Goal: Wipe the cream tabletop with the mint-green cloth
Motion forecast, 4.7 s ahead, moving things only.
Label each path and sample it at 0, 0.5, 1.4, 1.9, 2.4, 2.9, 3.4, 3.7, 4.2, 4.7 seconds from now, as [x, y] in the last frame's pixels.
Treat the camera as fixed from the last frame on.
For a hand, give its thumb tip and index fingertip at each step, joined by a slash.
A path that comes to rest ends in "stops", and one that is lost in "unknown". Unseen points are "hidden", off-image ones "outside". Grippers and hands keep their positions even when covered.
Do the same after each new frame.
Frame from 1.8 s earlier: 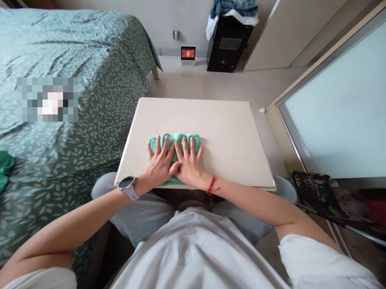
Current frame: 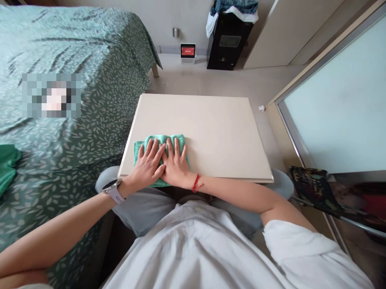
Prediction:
mint-green cloth: [160, 161] [156, 131] [156, 112] [152, 160] [147, 142] [152, 107] [147, 121] [142, 149] [163, 151] [175, 106]
left hand: [165, 163]/[165, 145] [160, 129]/[162, 116] [161, 110]/[159, 99] [159, 162]/[155, 144] [149, 136]/[144, 124] [155, 99]/[154, 93] [151, 116]/[148, 106] [144, 145]/[138, 132] [176, 147]/[168, 132] [182, 101]/[179, 92]
right hand: [158, 166]/[159, 144] [153, 133]/[155, 116] [154, 114]/[156, 100] [151, 165]/[151, 144] [143, 142]/[138, 127] [149, 106]/[148, 96] [145, 122]/[143, 109] [140, 151]/[133, 137] [166, 153]/[160, 136] [176, 106]/[175, 95]

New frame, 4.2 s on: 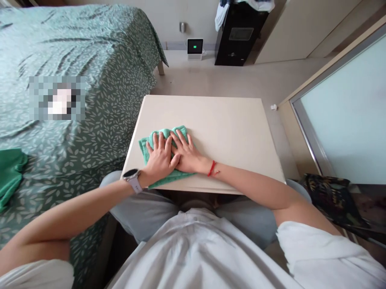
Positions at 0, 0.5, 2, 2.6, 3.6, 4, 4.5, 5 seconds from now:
mint-green cloth: [166, 156] [180, 108] [203, 124] [202, 109] [219, 151] [220, 114] [220, 107] [226, 143]
left hand: [181, 153]/[172, 136] [188, 102]/[184, 93] [213, 123]/[211, 108] [211, 106]/[210, 96] [242, 163]/[229, 134] [238, 116]/[229, 99] [235, 107]/[229, 93] [246, 152]/[235, 128]
right hand: [170, 159]/[163, 140] [181, 107]/[180, 96] [201, 125]/[202, 110] [201, 108]/[202, 97] [219, 153]/[217, 132] [218, 115]/[218, 100] [220, 107]/[218, 95] [226, 145]/[223, 128]

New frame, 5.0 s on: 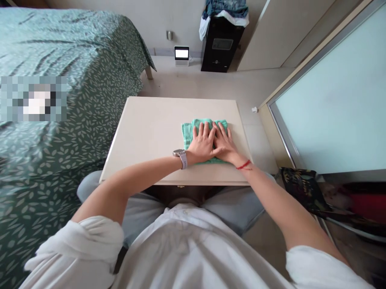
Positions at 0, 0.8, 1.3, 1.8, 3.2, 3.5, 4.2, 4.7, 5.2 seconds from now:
mint-green cloth: [206, 141] [221, 127] [222, 111] [227, 130] [204, 110] [203, 112] [190, 166] [182, 125] [180, 110]
left hand: [222, 149]/[214, 128] [236, 129]/[228, 112] [235, 105]/[231, 97] [243, 134]/[239, 120] [213, 107]/[211, 99] [212, 112]/[210, 102] [206, 181]/[200, 155] [193, 127]/[190, 113] [189, 107]/[188, 97]
right hand: [206, 143]/[204, 127] [221, 126]/[219, 110] [225, 107]/[223, 100] [229, 132]/[229, 118] [202, 107]/[203, 99] [201, 113]/[202, 101] [188, 169]/[187, 147] [179, 126]/[182, 110] [181, 108]/[181, 98]

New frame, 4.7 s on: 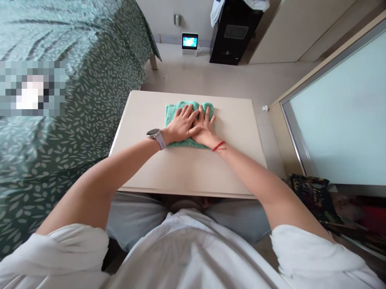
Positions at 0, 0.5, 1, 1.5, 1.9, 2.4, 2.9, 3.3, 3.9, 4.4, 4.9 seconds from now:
mint-green cloth: [189, 124] [188, 107] [185, 136] [179, 169] [174, 126] [173, 105] [168, 132] [164, 165] [159, 114] [158, 107] [152, 156]
left hand: [202, 128]/[198, 112] [198, 105]/[197, 93] [196, 144]/[193, 125] [192, 181]/[187, 153] [185, 128]/[183, 113] [181, 97]/[179, 88] [176, 139]/[175, 118] [176, 169]/[171, 146] [167, 107]/[168, 101] [164, 104]/[166, 95] [163, 164]/[157, 140]
right hand: [186, 126]/[189, 107] [189, 105]/[189, 93] [183, 139]/[185, 121] [175, 170]/[177, 149] [172, 126]/[176, 110] [174, 103]/[176, 91] [167, 135]/[171, 118] [158, 167]/[158, 144] [157, 111]/[158, 98] [155, 107]/[156, 93] [148, 158]/[148, 139]

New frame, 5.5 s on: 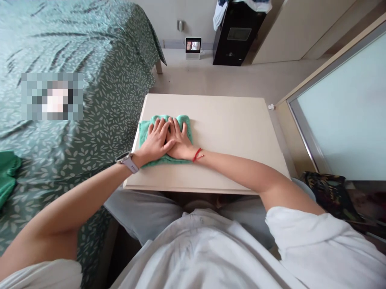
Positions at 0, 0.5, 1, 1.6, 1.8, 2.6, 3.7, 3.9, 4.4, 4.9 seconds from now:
mint-green cloth: [165, 140] [165, 106] [164, 114] [164, 159] [160, 143] [160, 105] [153, 171] [159, 166] [173, 111] [173, 109]
left hand: [176, 139]/[169, 123] [171, 98]/[170, 90] [170, 112]/[168, 99] [166, 157]/[169, 141] [164, 138]/[164, 125] [159, 94]/[163, 91] [155, 174]/[152, 156] [164, 158]/[164, 142] [176, 103]/[178, 95] [176, 102]/[176, 93]
right hand: [162, 138]/[160, 122] [162, 100]/[163, 93] [160, 114]/[162, 99] [156, 169]/[158, 141] [154, 151]/[153, 127] [147, 102]/[155, 97] [151, 187]/[140, 163] [159, 174]/[149, 150] [166, 112]/[167, 101] [167, 109]/[170, 101]

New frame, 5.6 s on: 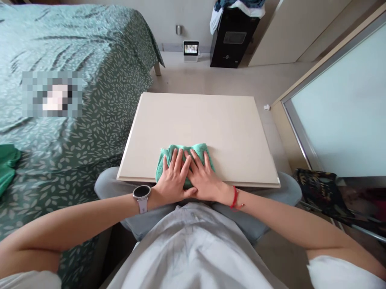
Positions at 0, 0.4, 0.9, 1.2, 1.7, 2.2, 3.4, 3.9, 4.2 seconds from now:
mint-green cloth: [184, 166] [189, 140] [192, 106] [192, 107] [197, 148] [206, 160] [207, 112] [215, 162] [220, 163]
left hand: [198, 185]/[191, 153] [201, 145]/[194, 122] [195, 99]/[197, 91] [194, 102]/[196, 92] [204, 151]/[203, 132] [215, 162]/[209, 140] [213, 112]/[212, 98] [232, 176]/[221, 143] [239, 175]/[227, 142]
right hand: [183, 185]/[175, 160] [184, 150]/[180, 129] [186, 103]/[186, 95] [186, 105]/[187, 95] [195, 157]/[190, 135] [202, 168]/[195, 144] [203, 116]/[201, 102] [212, 170]/[206, 148] [217, 171]/[209, 148]

